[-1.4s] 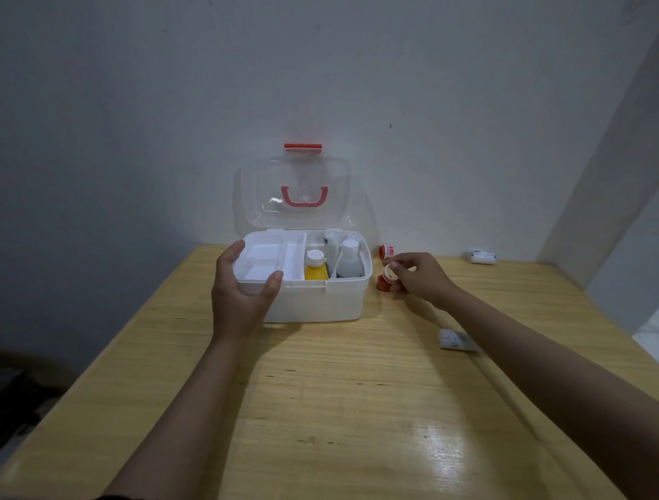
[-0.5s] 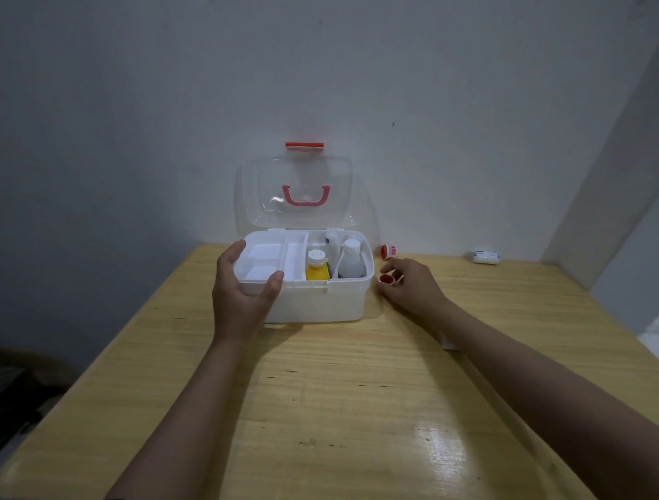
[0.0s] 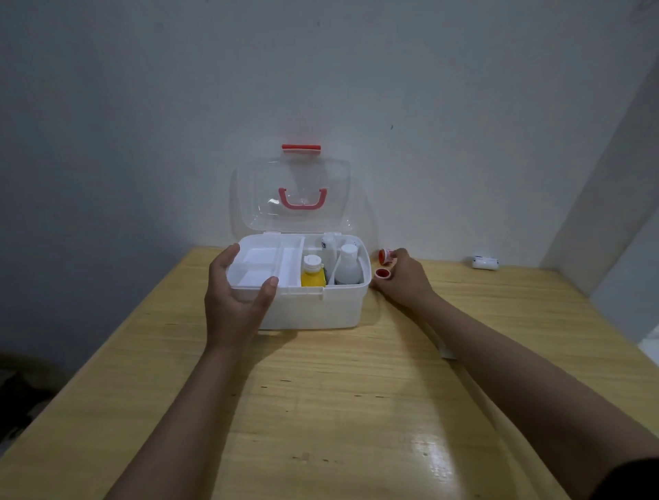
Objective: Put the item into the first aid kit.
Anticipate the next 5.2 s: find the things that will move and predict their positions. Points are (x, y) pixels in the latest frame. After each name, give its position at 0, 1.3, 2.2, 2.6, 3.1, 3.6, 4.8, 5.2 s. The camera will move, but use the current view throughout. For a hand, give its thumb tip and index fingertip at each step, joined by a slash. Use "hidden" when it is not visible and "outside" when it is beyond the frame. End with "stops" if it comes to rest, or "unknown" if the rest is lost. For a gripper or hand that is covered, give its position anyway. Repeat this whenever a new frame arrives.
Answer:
red and white tape roll: (383, 274) (382, 271) (382, 271) (380, 269) (387, 272) (359, 218) (269, 256) (273, 259)
red and white tape roll: (386, 256) (401, 272) (395, 275) (386, 282) (388, 287) (361, 236) (252, 254) (244, 253)
right hand: (369, 280)/(388, 261) (392, 276)/(401, 275) (393, 272)/(388, 259) (383, 274)/(381, 271) (389, 281)/(390, 277) (363, 230)/(363, 222) (252, 244)/(267, 246) (245, 249)/(256, 252)

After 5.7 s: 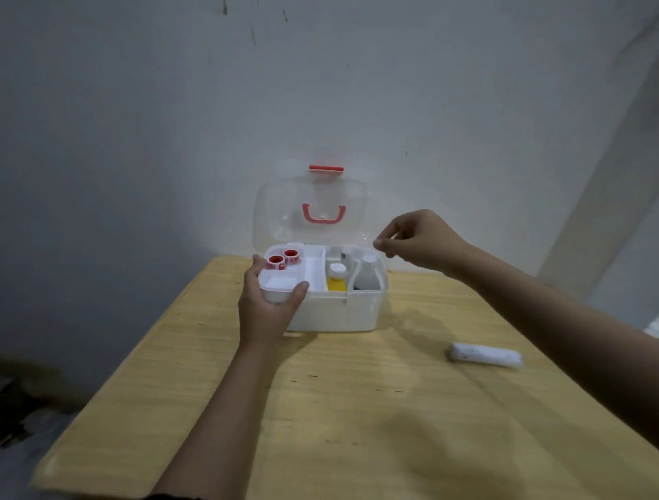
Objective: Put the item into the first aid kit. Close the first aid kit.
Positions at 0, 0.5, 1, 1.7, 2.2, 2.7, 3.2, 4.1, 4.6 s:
white first aid kit with clear lid: (324, 286) (333, 298) (346, 313) stops
long white gauze roll: (485, 356) (488, 360) (410, 258) (335, 296) stops
short white bandage roll: (487, 278) (487, 278) (487, 278) (487, 278) (487, 278) (486, 276) (474, 271) (298, 301) (302, 302)
left hand: (305, 284)/(266, 258) (312, 294)/(270, 270) (323, 310)/(281, 279) (325, 309)/(283, 279) (323, 308)/(285, 280) (316, 306)/(289, 281) (318, 308)/(285, 279) stops
right hand: (375, 241)/(379, 246) (485, 361)/(477, 351) (417, 259)/(407, 248) (340, 282)/(323, 276) (453, 275)/(444, 266) (492, 280)/(483, 276) (470, 268)/(470, 269) (306, 289)/(308, 279) (375, 231)/(405, 215)

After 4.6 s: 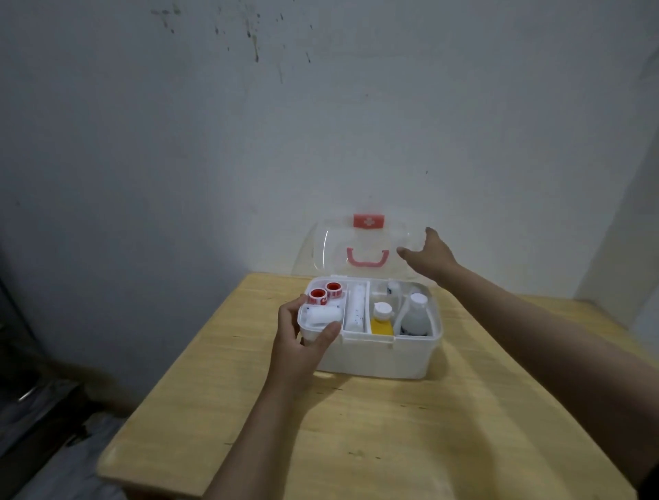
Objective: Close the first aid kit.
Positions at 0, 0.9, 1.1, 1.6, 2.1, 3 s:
white first aid kit with clear lid: (370, 326) (371, 329) (371, 331) (369, 331) (368, 330) (388, 279)
left hand: (337, 325)/(310, 298) (352, 322)/(309, 276) (328, 309)/(322, 286) (329, 310)/(321, 288) (325, 310)/(321, 288) (359, 260)/(356, 246)
right hand: (396, 247)/(428, 230) (419, 302)/(415, 270) (416, 311)/(405, 292) (385, 303)/(390, 285) (374, 342)/(383, 300) (391, 285)/(397, 254)

